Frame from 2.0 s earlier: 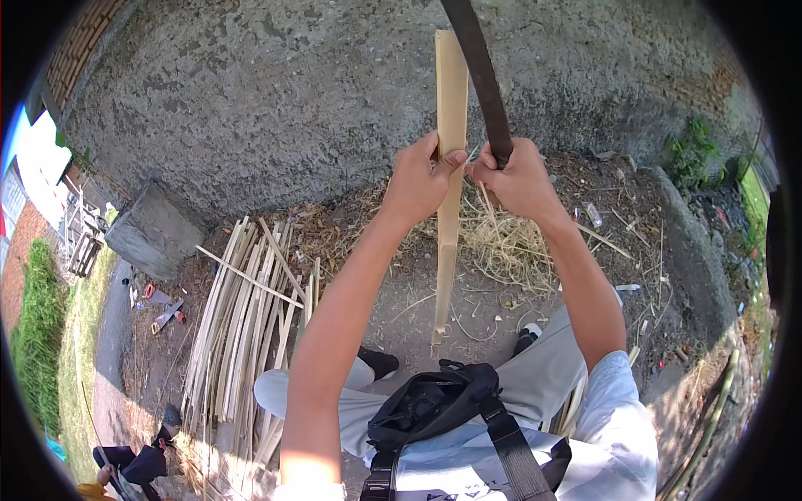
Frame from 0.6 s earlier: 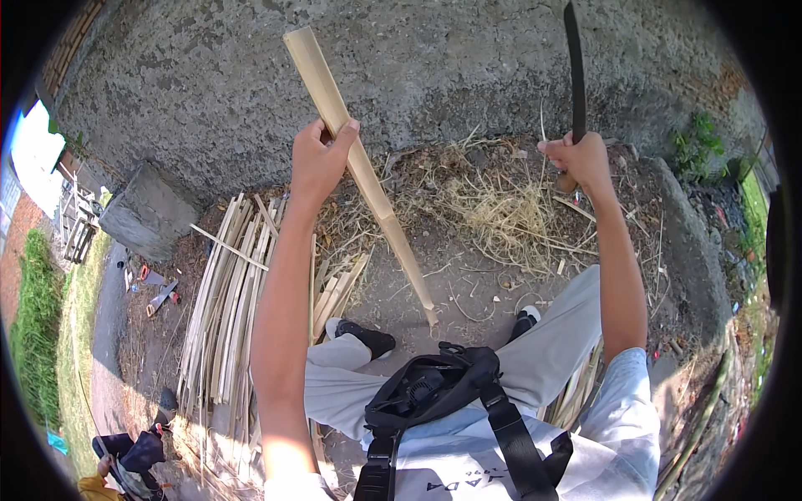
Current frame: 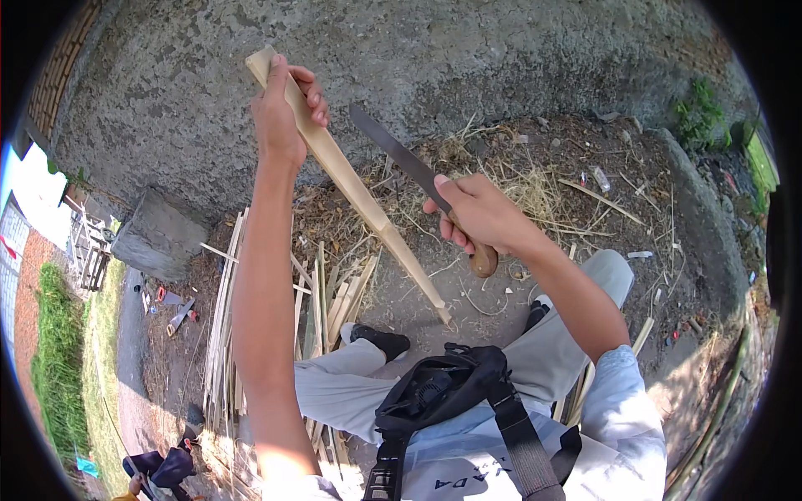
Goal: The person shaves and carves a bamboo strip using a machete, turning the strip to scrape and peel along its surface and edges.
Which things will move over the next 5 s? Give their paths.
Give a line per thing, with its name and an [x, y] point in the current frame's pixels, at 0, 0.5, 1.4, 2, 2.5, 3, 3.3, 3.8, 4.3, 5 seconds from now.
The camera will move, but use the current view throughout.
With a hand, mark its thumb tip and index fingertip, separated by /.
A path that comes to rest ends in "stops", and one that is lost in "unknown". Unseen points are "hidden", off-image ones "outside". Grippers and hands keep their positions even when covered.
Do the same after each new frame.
bamboo strip: [356, 190] [367, 192] [387, 195] [371, 198] [363, 195] [358, 216] [349, 229] [335, 242] [331, 235] [361, 178]
machete: [420, 173] [422, 243] [407, 194] [419, 240] [420, 263] [441, 298] [438, 302] [445, 314] [447, 311] [462, 252]
left hand: [279, 57]/[307, 72] [286, 48]/[324, 72] [328, 23]/[353, 57] [301, 44]/[329, 71] [283, 46]/[310, 73] [259, 85]/[280, 101] [245, 98]/[246, 121] [211, 123]/[226, 142] [190, 126]/[232, 135] [283, 53]/[293, 75]
right hand: [444, 178]/[439, 211] [426, 239]/[440, 267] [424, 213]/[433, 247] [432, 248]/[446, 269] [436, 280]/[444, 299] [451, 307]/[460, 315] [448, 315]/[454, 324] [457, 325]/[462, 330] [455, 322]/[462, 328] [467, 262]/[468, 282]

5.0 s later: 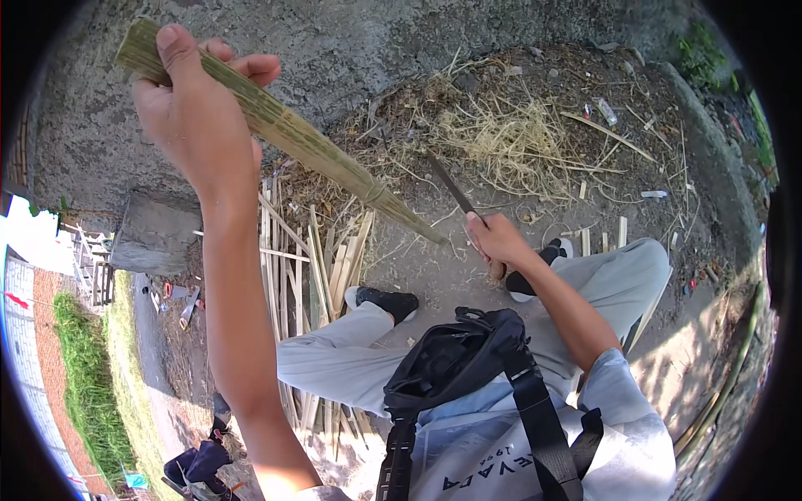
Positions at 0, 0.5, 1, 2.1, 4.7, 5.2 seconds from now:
bamboo strip: [307, 148] [338, 142] [348, 145] [347, 168] hidden hidden
machete: [462, 203] [395, 167] [407, 179] [385, 147] [386, 186] [422, 220]
left hand: [164, 29]/[195, 46] outside/[240, 18] [241, 1]/[253, 23] outside/[273, 6] unknown
right hand: [469, 215]/[473, 237] [413, 176]/[427, 211] [420, 185]/[433, 218] [397, 163]/[411, 203] [405, 212]/[416, 231] [429, 235]/[437, 252]

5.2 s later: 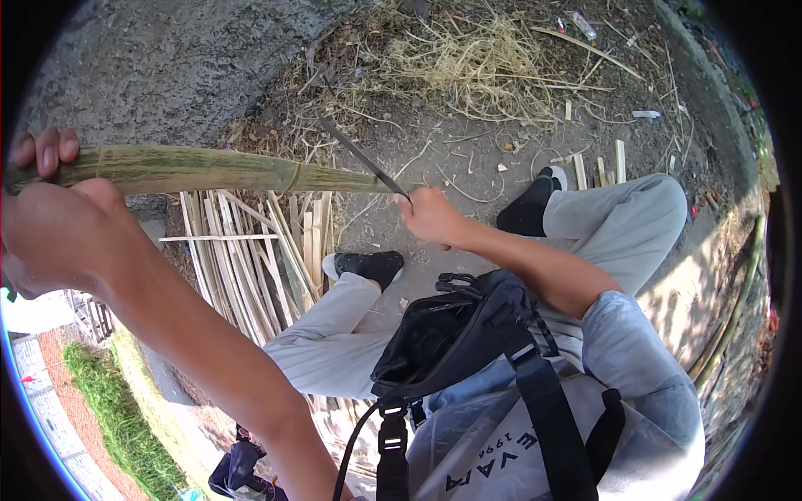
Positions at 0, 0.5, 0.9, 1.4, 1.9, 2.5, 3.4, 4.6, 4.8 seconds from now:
bamboo strip: hidden [225, 199] [220, 220] [209, 231] [178, 213] [185, 173] [204, 232] [203, 183] [204, 185]
machete: [382, 177] [414, 196] [416, 202] [430, 204] [335, 184] [407, 189] [413, 203] [429, 209] [438, 208]
right hand: [394, 194]/[409, 210] [414, 207]/[428, 218] [417, 217]/[431, 227] [433, 216]/[445, 222] [364, 183]/[384, 197] [428, 191]/[430, 198] [429, 222]/[434, 218] [443, 231]/[460, 228] [450, 230]/[467, 226]

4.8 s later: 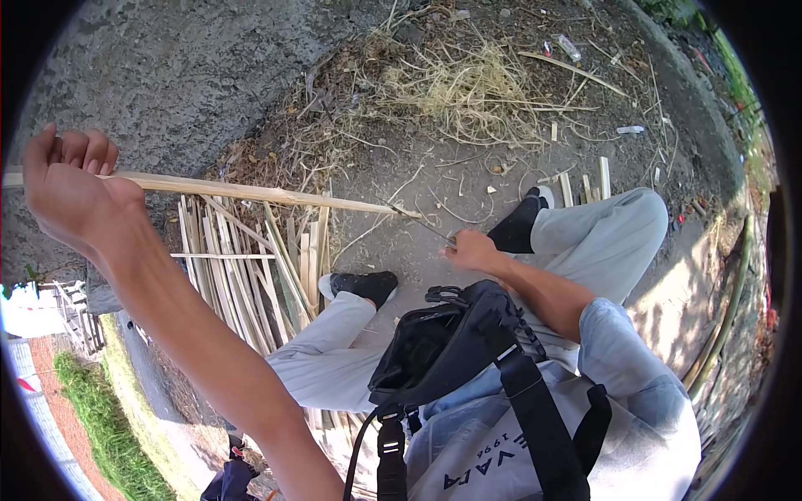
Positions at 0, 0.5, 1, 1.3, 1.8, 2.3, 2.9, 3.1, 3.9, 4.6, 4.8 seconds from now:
bamboo strip: [226, 190] [223, 189] [223, 190] [226, 188] [229, 188] [223, 209] [224, 229] [221, 225] [217, 219] [225, 223] [219, 230]
machete: [432, 228] [421, 223] [413, 225] [412, 217] [426, 228] [418, 226] [405, 236] [415, 226] [376, 183] [419, 223] [376, 230]
left hand: [56, 120]/[58, 163] [57, 122]/[58, 161] [53, 123]/[54, 161] [66, 118]/[67, 154] [59, 122]/[59, 156] [45, 153]/[54, 196] [43, 195]/[58, 237] [42, 188]/[57, 231] [39, 173]/[45, 222] [51, 178]/[66, 224] [39, 194]/[53, 240]
right hand: [444, 249]/[460, 245] [447, 246]/[446, 236] [421, 234]/[438, 245] [426, 222]/[445, 233] [436, 234]/[450, 244] [431, 233]/[444, 243] [420, 241]/[432, 253] [431, 236]/[444, 251] [407, 215]/[415, 234] [435, 235]/[446, 250] [394, 236]/[405, 249]

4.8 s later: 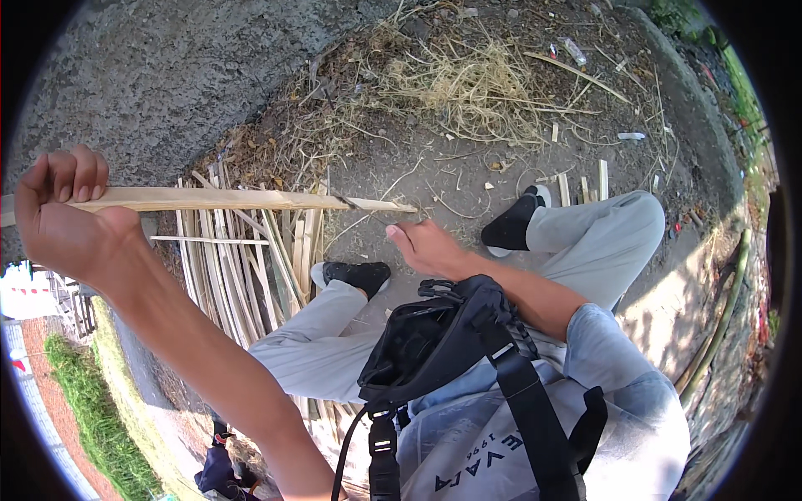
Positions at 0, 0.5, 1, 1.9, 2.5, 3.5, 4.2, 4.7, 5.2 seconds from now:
bamboo strip: [219, 199] [227, 205] [227, 204] [223, 227] [220, 220] [211, 245] [214, 239] [210, 236] [210, 245]
machete: [376, 218] [385, 222] [379, 220] [426, 225] [434, 226] [443, 226] [432, 220] [439, 228] [417, 225]
left hand: [43, 150]/[51, 198] [45, 168]/[53, 206] [45, 172]/[52, 208] [56, 211]/[64, 243] [52, 202]/[61, 235] [59, 236]/[73, 270] [60, 228]/[70, 264] [54, 223]/[65, 255] [53, 234]/[65, 272]
right hand: [394, 225]/[403, 239] [401, 231]/[412, 244] [394, 231]/[399, 239] [436, 236]/[447, 248] [439, 238]/[452, 253] [447, 235]/[462, 243] [443, 226]/[454, 236] [451, 236]/[462, 242] [429, 237]/[443, 245]

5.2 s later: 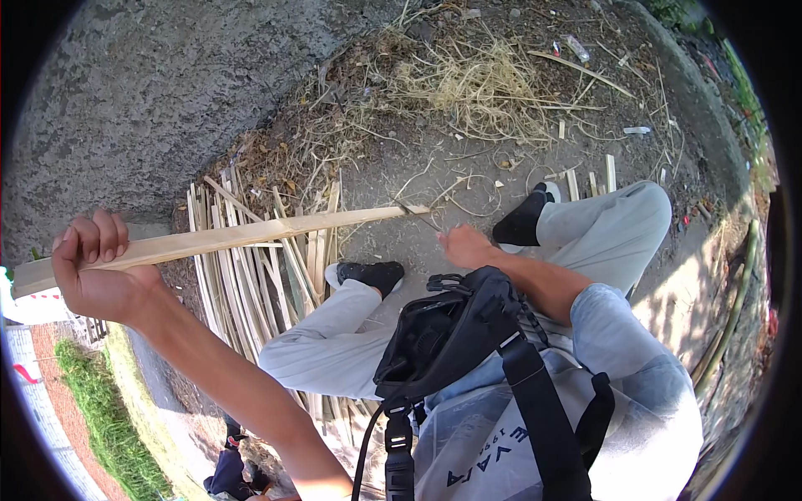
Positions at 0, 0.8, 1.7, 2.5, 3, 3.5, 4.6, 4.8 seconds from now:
bamboo strip: [228, 237] [252, 244] [245, 256] [256, 248] [254, 250] [255, 249] [246, 236] [255, 237]
machete: [429, 223] [409, 215] [368, 234] [414, 213] [415, 214] [431, 212] [440, 216] [423, 215]
left hand: [69, 223]/[81, 261] [79, 279]/[80, 290] [83, 305]/[83, 314] [90, 298]/[84, 303] [88, 297]/[81, 306] [89, 301]/[83, 308] [75, 236]/[85, 243] [74, 247]/[85, 258]
right hand: [440, 234]/[454, 242] [427, 224]/[440, 240] [397, 241]/[411, 252] [431, 227]/[441, 249] [429, 222]/[441, 240] [440, 227]/[455, 246] [446, 222]/[460, 244] [438, 229]/[448, 241]

